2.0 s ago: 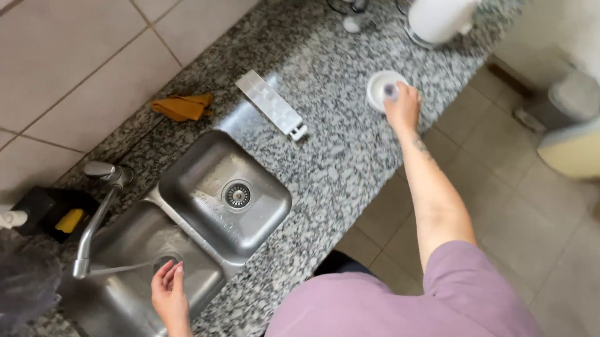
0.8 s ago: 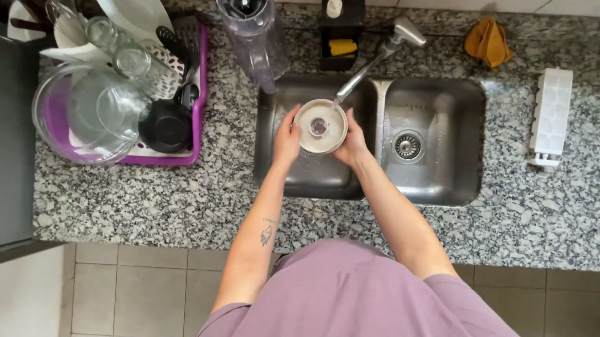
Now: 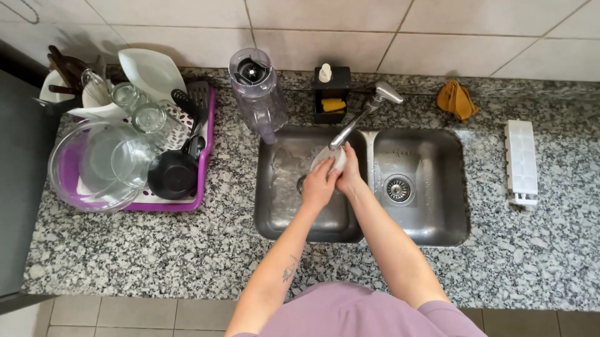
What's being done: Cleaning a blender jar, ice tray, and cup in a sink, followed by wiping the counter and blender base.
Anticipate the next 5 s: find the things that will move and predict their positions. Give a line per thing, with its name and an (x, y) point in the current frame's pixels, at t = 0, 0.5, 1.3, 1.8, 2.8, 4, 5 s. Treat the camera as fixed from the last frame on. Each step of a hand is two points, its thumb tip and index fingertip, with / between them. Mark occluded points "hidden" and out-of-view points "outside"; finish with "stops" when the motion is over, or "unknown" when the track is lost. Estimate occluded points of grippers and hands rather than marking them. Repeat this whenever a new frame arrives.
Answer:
white round blender lid: (328, 161) (312, 165) (314, 164) (318, 157) (319, 167) (314, 162) (299, 176)
small clear lid cap: hidden hidden hidden (335, 164) (332, 195) hidden hidden
left hand: (337, 170)/(334, 158) (321, 152)/(315, 157) (324, 155)/(315, 156) (327, 160)/(325, 161) (305, 162)/(301, 155) (300, 155)/(297, 159) (299, 198)/(306, 192)
right hand: (343, 142)/(331, 149) (314, 156)/(322, 157) (331, 158)/(332, 160) (333, 154)/(328, 162) (320, 186)/(326, 191) (346, 163)/(348, 163) (399, 137)/(396, 101)

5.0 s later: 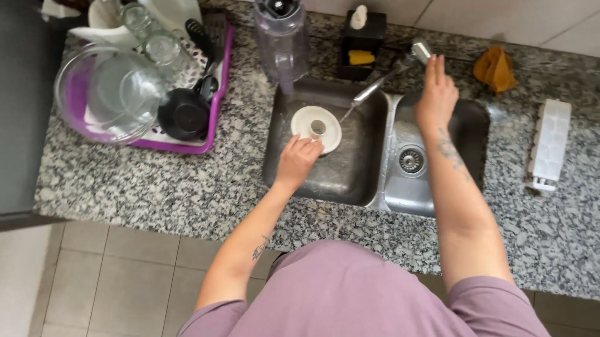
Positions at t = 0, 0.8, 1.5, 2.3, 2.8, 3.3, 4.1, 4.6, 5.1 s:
white round blender lid: (316, 129) (269, 113) (213, 49) (202, 33) stops
small clear lid cap: hidden (361, 170) (323, 156) (214, 53) hidden hidden hidden hidden hidden
white ice cube tray: (549, 144) (549, 144) (549, 144) (549, 144) (549, 144) (549, 144) (564, 137) (430, 147) (341, 137)
left hand: (313, 152)/(321, 147) (264, 127)/(258, 123) (238, 79)/(218, 59) (206, 81)/(199, 73) (252, 113)/(253, 99) (337, 183)/(352, 158) (452, 203)/(453, 190) (410, 149)/(391, 145) (330, 137)/(325, 129)
right hand: (428, 100)/(433, 57) (356, 178)/(352, 163) (315, 170)/(315, 152) (203, 66)/(204, 36) (330, 158)/(324, 153) (400, 201)/(401, 178) (527, 161)/(564, 157) (433, 185)/(446, 155) (403, 61)/(426, 32)

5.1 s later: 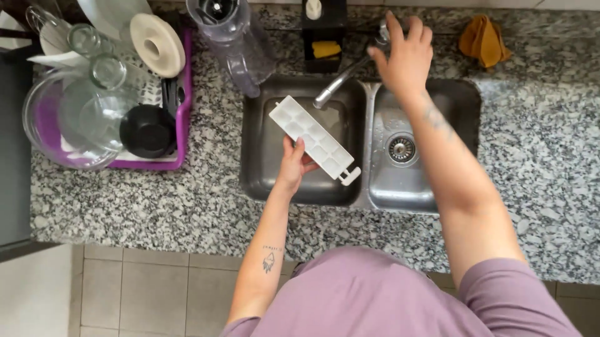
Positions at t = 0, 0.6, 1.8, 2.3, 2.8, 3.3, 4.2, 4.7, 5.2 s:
white ice cube tray: (313, 139) (312, 122) (330, 149) (331, 133) (329, 134) (324, 120) (309, 115) (311, 140) (334, 156)
left hand: (302, 140)/(299, 130) (299, 123)/(300, 116) (318, 144)/(318, 133) (319, 129)/(321, 121) (317, 132)/(318, 123) (311, 118)/(311, 110) (295, 118)/(296, 111) (300, 142)/(295, 133) (285, 192)/(281, 179)
right hand: (372, 48)/(391, 15) (370, 28)/(379, 23) (372, 29)/(379, 19) (370, 29)/(378, 18) (369, 27)/(378, 15) (370, 27)/(378, 16) (368, 26)/(380, 17) (326, 168)/(342, 127) (361, 186)/(368, 147)

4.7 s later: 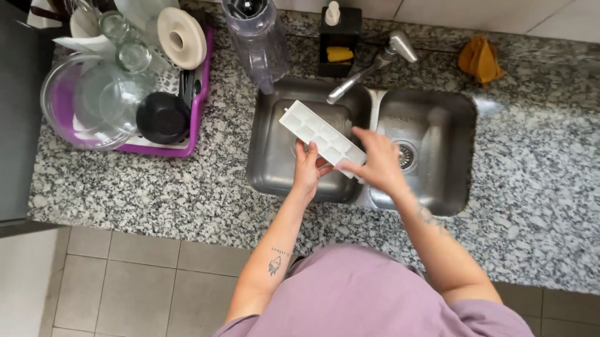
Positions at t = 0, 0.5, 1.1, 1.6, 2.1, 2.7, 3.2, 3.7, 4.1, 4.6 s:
white ice cube tray: (322, 139) (344, 153) (200, 231) outside outside outside outside outside outside outside
left hand: (311, 141)/(305, 133) (294, 187)/(289, 176) outside outside outside outside unknown
right hand: (336, 166)/(353, 129) (367, 185)/(376, 149) (242, 248)/(225, 210) outside outside outside outside outside outside outside

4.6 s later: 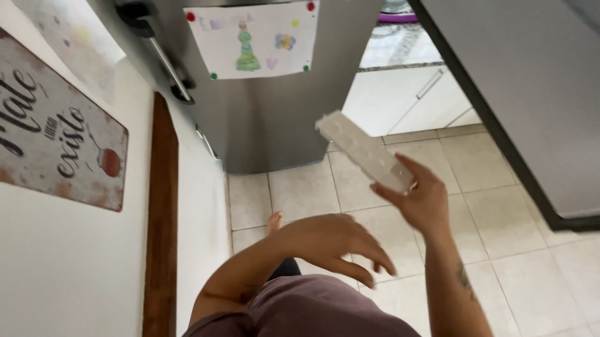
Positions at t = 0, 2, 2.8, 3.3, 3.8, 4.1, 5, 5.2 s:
gray freezer door: (525, 94) (525, 94) (525, 94) (525, 94) (525, 94) (538, 2) (434, 129) (433, 72)
left hand: (374, 285)/(394, 272) (238, 158)/(240, 161) (230, 157)/(232, 159) (234, 163)/(235, 165) (255, 142)/(257, 142) (294, 160)/(294, 160) (410, 157)/(417, 146) (392, 170)/(394, 148)
right hand: (373, 188)/(398, 154) outside outside outside (441, 101)/(438, 93) (587, 195)/(572, 177) (512, 241)/(484, 229) (509, 219)/(486, 218)

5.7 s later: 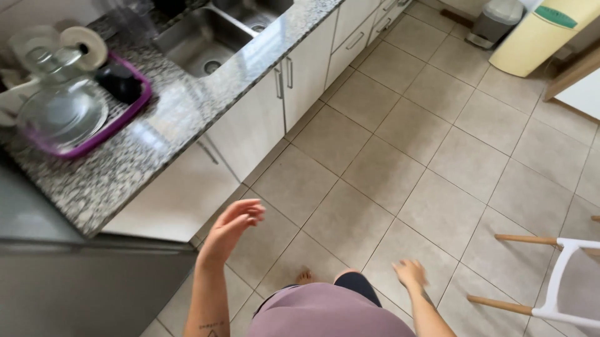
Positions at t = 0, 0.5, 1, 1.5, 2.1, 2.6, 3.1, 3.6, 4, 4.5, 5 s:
left hand: (246, 218)/(257, 206) (358, 95)/(360, 97) (362, 18)/(360, 21) outside outside outside outside outside outside outside outside
right hand: (392, 263)/(399, 263) (425, 220)/(435, 222) (407, 93)/(409, 97) (429, 74)/(430, 80) outside outside outside outside outside outside outside

